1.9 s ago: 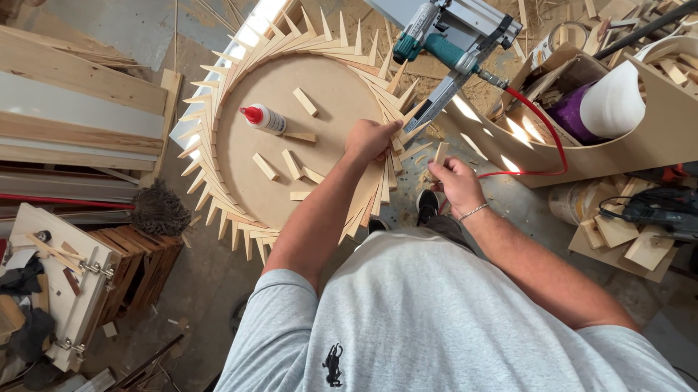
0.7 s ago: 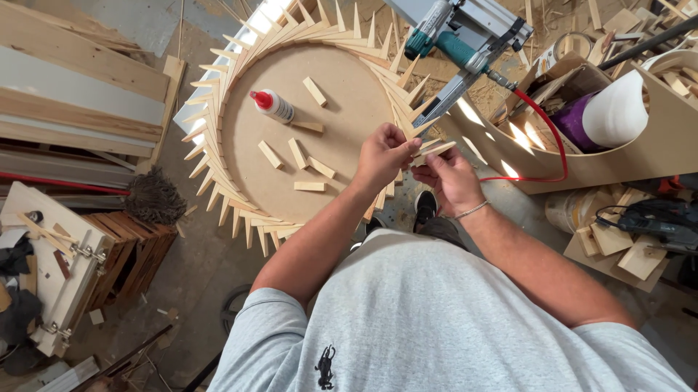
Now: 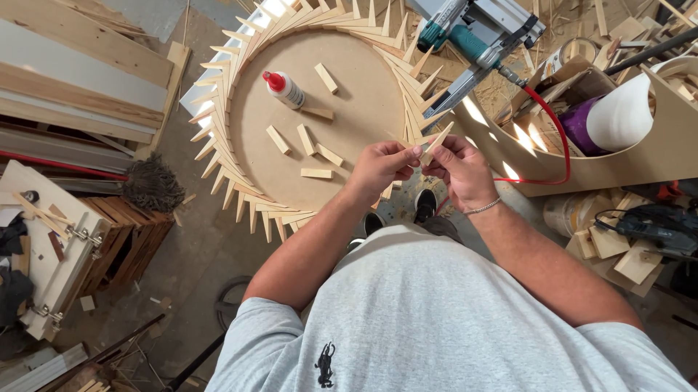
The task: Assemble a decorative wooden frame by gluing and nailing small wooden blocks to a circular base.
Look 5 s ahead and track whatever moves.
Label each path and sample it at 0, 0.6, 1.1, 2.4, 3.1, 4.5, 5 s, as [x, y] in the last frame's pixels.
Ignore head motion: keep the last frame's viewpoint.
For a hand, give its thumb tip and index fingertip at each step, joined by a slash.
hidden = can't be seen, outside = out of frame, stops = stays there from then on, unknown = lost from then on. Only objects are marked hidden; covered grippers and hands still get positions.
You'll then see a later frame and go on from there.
tapered wooden block: [437, 143] [434, 143] [433, 145] [452, 174] [424, 145] [402, 131] [403, 152]
tapered wooden block: [406, 146] [398, 148] [397, 150] [406, 191] [392, 155] [378, 149] [369, 166]
left hand: [422, 148]/[412, 162] [420, 157]/[412, 165] [423, 160]/[418, 166] [435, 197]/[428, 183] [418, 164]/[413, 167] [398, 141]/[401, 157] [400, 176]/[393, 173]
right hand: [436, 145]/[433, 142] [432, 146]/[427, 139] [434, 147]/[429, 141] [451, 188]/[446, 168] [425, 164]/[430, 158] [419, 150]/[412, 148] [408, 185]/[404, 168]

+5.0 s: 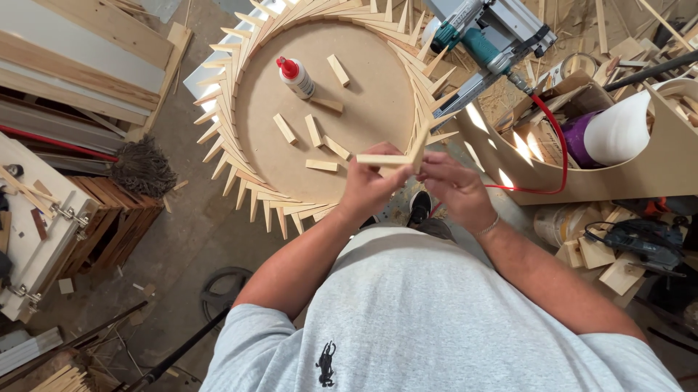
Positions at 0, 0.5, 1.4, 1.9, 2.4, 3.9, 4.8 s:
tapered wooden block: [419, 148] [437, 205] [443, 140] [456, 150] [447, 160] [436, 157] [435, 153]
tapered wooden block: [383, 160] [397, 222] [422, 132] [392, 128] [388, 116] stops
left hand: [416, 171]/[408, 168] [417, 213]/[410, 204] [430, 145]/[423, 153] [404, 151]/[389, 159] [424, 168]/[419, 149] [424, 156]/[406, 150] [425, 151]/[406, 150]
right hand: [421, 182]/[419, 164] [423, 215]/[420, 197] [435, 143]/[435, 154] [448, 150]/[450, 158] [444, 164]/[444, 168] [424, 155]/[419, 162] [423, 157]/[419, 163]

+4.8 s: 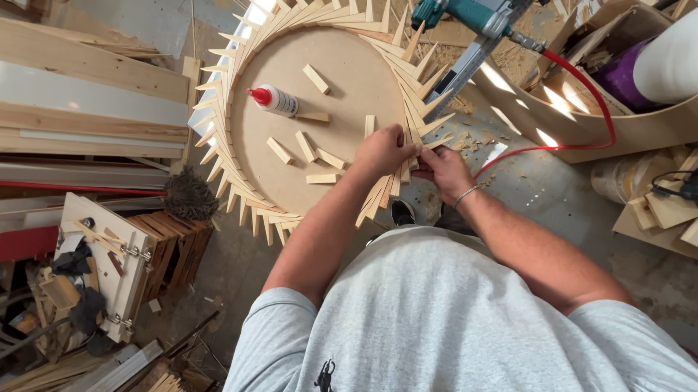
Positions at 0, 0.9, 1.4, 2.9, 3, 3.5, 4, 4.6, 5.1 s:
teal pneumatic nail gun: [464, 12] outside outside [455, 209] [455, 209] [449, 207] [451, 207] [476, 200] [530, 116]
left hand: [418, 147]/[399, 149] [425, 141]/[395, 147] [425, 143]/[398, 149] [419, 144]/[399, 150] [417, 144]/[399, 150] [418, 144]/[400, 150] [421, 143]/[402, 150] [412, 138]/[398, 150] [422, 150]/[404, 134]
right hand: [425, 148]/[423, 155] [450, 29]/outside [460, 25]/outside [439, 212]/[441, 202] [433, 212]/[440, 199] [427, 209]/[442, 187] [433, 211]/[446, 189] [455, 208]/[472, 197] [511, 135]/[526, 130]

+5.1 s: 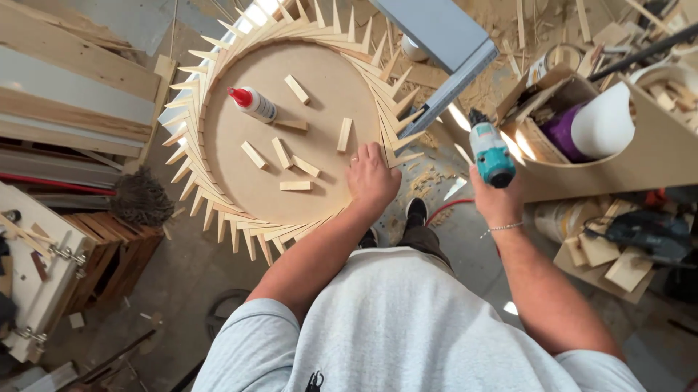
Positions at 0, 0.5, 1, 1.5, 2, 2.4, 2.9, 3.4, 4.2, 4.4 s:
teal pneumatic nail gun: [491, 152] [462, 44] [447, 40] [447, 61] stops
left hand: [394, 173]/[380, 157] [401, 168]/[377, 150] [369, 222]/[346, 204] [341, 224]/[338, 211] [355, 221]/[346, 207] [350, 224]/[345, 208] [346, 226]/[339, 208] [354, 223]/[345, 208] [358, 228]/[340, 192] [349, 229]/[324, 200]
right hand: [474, 168]/[487, 165] [468, 58]/[465, 23] [451, 58]/[433, 30] [436, 93]/[450, 54] [453, 144]/[433, 146] [410, 163]/[419, 165] [405, 155]/[416, 166] [407, 161]/[416, 168] [347, 132]/[343, 130] [338, 141]/[336, 135]

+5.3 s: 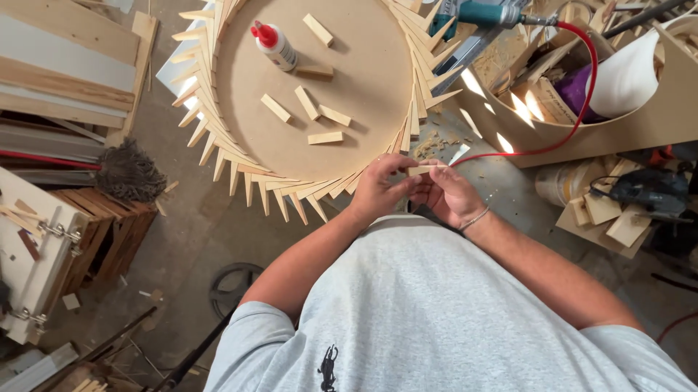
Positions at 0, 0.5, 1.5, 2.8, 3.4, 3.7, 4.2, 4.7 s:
tapered wooden block: [425, 170] [442, 129] [315, 166] [307, 143] [333, 154] stops
white glue bottle with red cap: [276, 47] [276, 47] [276, 47] hidden [453, 169] [444, 164] stops
left hand: [419, 180]/[416, 164] [395, 160]/[388, 149] [327, 171]/[319, 165] [316, 150]/[310, 146] [334, 163]/[331, 158] stops
right hand: [434, 168]/[422, 167] [441, 128]/[441, 130] [318, 105]/[321, 90] unknown

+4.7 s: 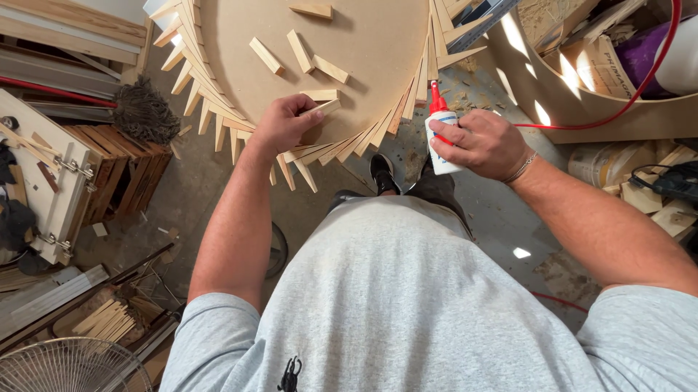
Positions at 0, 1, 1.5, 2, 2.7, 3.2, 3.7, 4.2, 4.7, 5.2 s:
white glue bottle with red cap: [443, 137] [440, 137] [444, 141] [431, 155] [432, 155] [431, 154] [417, 177] [433, 158] [455, 166] [461, 139]
right hand: [444, 140]/[435, 140] [441, 142]/[433, 140] [442, 147]/[436, 145] [432, 165]/[425, 162] [433, 158]/[424, 156] [432, 162]/[423, 156] [420, 186]/[410, 182] [431, 165]/[425, 150] [455, 170]/[451, 158] [464, 149]/[453, 137]

